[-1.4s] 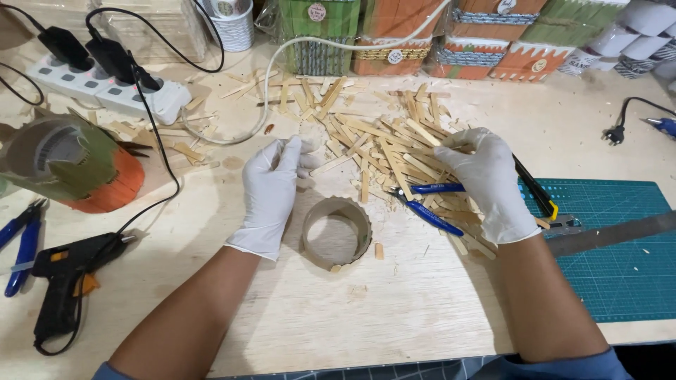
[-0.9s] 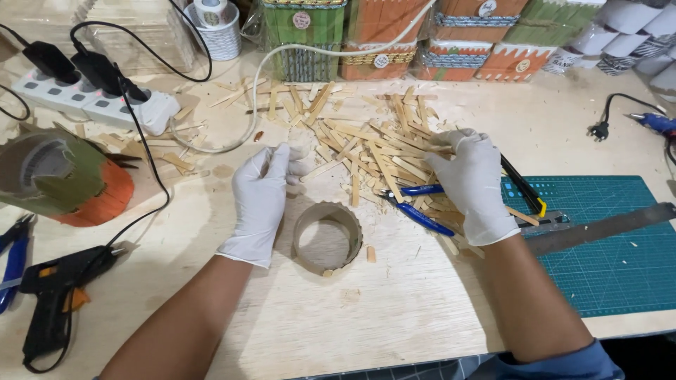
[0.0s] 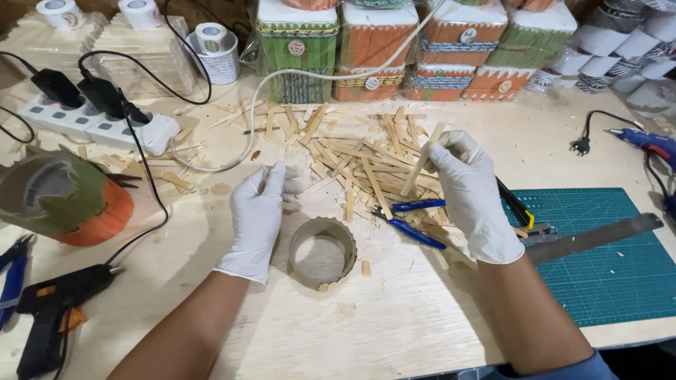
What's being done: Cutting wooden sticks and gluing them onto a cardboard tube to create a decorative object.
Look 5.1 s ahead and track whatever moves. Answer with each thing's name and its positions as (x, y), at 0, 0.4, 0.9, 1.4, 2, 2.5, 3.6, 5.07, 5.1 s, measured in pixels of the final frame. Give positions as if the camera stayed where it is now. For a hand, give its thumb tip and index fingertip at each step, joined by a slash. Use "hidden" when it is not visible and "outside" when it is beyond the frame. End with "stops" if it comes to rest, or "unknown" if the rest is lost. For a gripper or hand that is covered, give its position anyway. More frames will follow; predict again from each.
cardboard tube with glued sticks: (322, 253) (322, 253) (322, 253) (324, 253) (351, 289) (347, 304) (344, 314) (304, 291) (302, 290)
flat wooden stick: (423, 158) (418, 164) (465, 210) (425, 320) (373, 320) (355, 333) (361, 345) (330, 307) (328, 306)
left hand: (282, 165)/(295, 174) (290, 165)/(299, 173) (264, 236)/(301, 226) (313, 278)/(300, 246) (338, 326)/(325, 330) (334, 349)/(323, 353) (339, 352)/(346, 322) (294, 322)/(298, 297) (293, 322)/(296, 296)
right hand: (424, 146)/(432, 146) (419, 148)/(425, 152) (486, 229)/(475, 217) (439, 339)/(432, 313) (398, 340)/(400, 333) (382, 336)/(387, 326) (382, 343)/(396, 333) (439, 291)/(430, 279) (435, 285)/(433, 272)

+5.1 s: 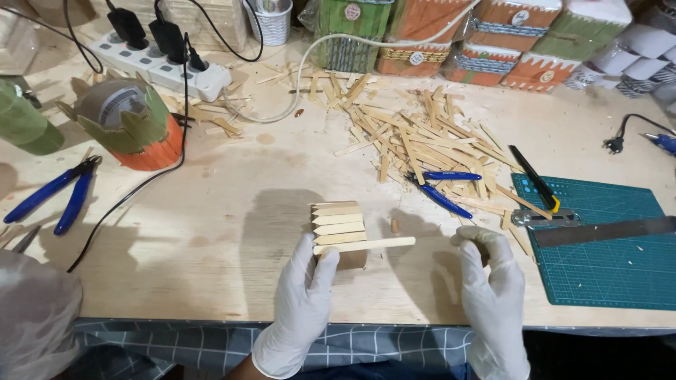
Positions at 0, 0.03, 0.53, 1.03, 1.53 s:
blue-handled cutting pliers: (438, 187) (438, 187) (429, 183) (493, 189) (429, 266)
right hand: (467, 243)/(458, 235) (464, 239)/(462, 229) (435, 204)/(444, 165) (498, 206)/(494, 197) (448, 272)/(412, 284)

